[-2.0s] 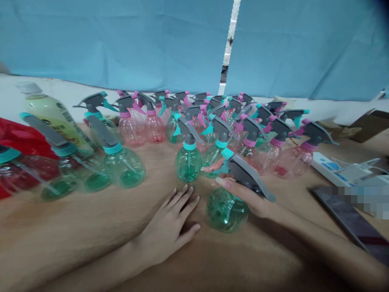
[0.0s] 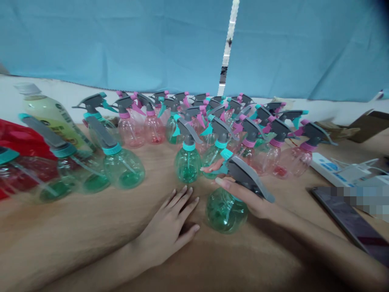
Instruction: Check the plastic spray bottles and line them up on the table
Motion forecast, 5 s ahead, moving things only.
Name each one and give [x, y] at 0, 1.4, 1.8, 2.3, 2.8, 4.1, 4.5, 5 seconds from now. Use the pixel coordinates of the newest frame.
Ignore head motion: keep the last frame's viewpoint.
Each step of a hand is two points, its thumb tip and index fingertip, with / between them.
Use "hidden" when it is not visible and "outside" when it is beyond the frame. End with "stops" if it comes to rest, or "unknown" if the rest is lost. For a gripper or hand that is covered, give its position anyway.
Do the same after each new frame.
green spray bottle with grey and teal trigger: [230, 199] [232, 200] [232, 200] [233, 206] [232, 208] [205, 201] [151, 174] [155, 163]
left hand: [198, 226]/[199, 200] [198, 227]/[199, 199] [198, 226]/[199, 200] [198, 223]/[198, 198] [198, 224]/[197, 199] [169, 223]/[176, 210] [125, 218]/[133, 205] [131, 218]/[138, 205]
right hand: [218, 182]/[212, 176] [220, 179]/[217, 183] [220, 179]/[221, 186] [220, 181]/[217, 176] [220, 181]/[212, 168] [198, 222]/[210, 184] [136, 186]/[155, 160] [142, 172]/[159, 145]

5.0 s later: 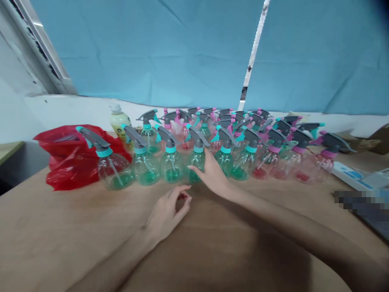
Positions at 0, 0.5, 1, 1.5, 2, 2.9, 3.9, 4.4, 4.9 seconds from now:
green spray bottle with grey and teal trigger: [224, 157] [224, 157] [224, 157] [224, 162] [244, 207] [275, 200] [268, 174] stops
left hand: [187, 199]/[190, 191] [188, 199]/[190, 190] [194, 202]/[195, 193] [193, 203]/[195, 195] [238, 234]/[224, 191] [272, 231]/[258, 190] [240, 204]/[239, 184] stops
right hand: [190, 166]/[201, 146] [201, 174]/[207, 149] [230, 160]/[235, 148] [219, 161]/[228, 152] [245, 220]/[236, 186] [277, 185]/[265, 174] [264, 156]/[265, 169] [260, 161]/[251, 158] [259, 162]/[248, 156]

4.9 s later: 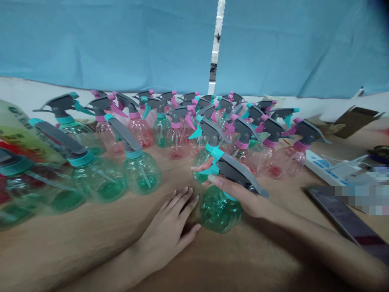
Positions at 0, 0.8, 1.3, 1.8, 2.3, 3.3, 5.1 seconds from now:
right hand: [211, 180]/[199, 168] [210, 185]/[202, 179] [213, 183]/[213, 183] [216, 186]/[199, 173] [213, 179]/[213, 179] unknown

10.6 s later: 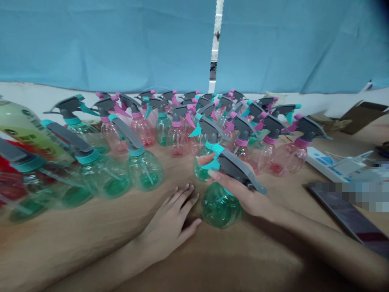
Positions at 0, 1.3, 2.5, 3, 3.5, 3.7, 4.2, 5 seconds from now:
right hand: [210, 174]/[203, 166] [210, 177]/[202, 160] [211, 174]/[202, 166] [211, 171]/[211, 175] [212, 171]/[209, 174] [212, 173]/[207, 172] [211, 173]/[202, 163] [213, 171]/[217, 177]

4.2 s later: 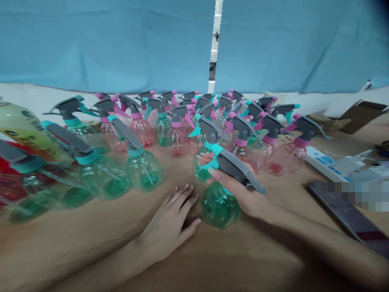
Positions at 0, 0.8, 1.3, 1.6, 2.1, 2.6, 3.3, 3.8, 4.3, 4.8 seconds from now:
green spray bottle with grey and teal trigger: [224, 196] [223, 196] [223, 196] [223, 196] [221, 200] [215, 196] [178, 169] [177, 163] stops
left hand: [199, 220]/[198, 196] [199, 220]/[198, 197] [199, 220]/[199, 197] [198, 220]/[198, 197] [198, 219]/[197, 195] [190, 224]/[190, 202] [170, 229]/[173, 208] [171, 229]/[173, 208] [170, 229]/[173, 208] [169, 225]/[172, 205]
right hand: [210, 173]/[202, 163] [212, 171]/[216, 177] [211, 173]/[217, 180] [210, 173]/[210, 176] [210, 189]/[210, 163] [215, 210]/[223, 182] [171, 176]/[184, 153] [171, 168]/[182, 147] [201, 170]/[206, 150] [203, 154]/[213, 141]

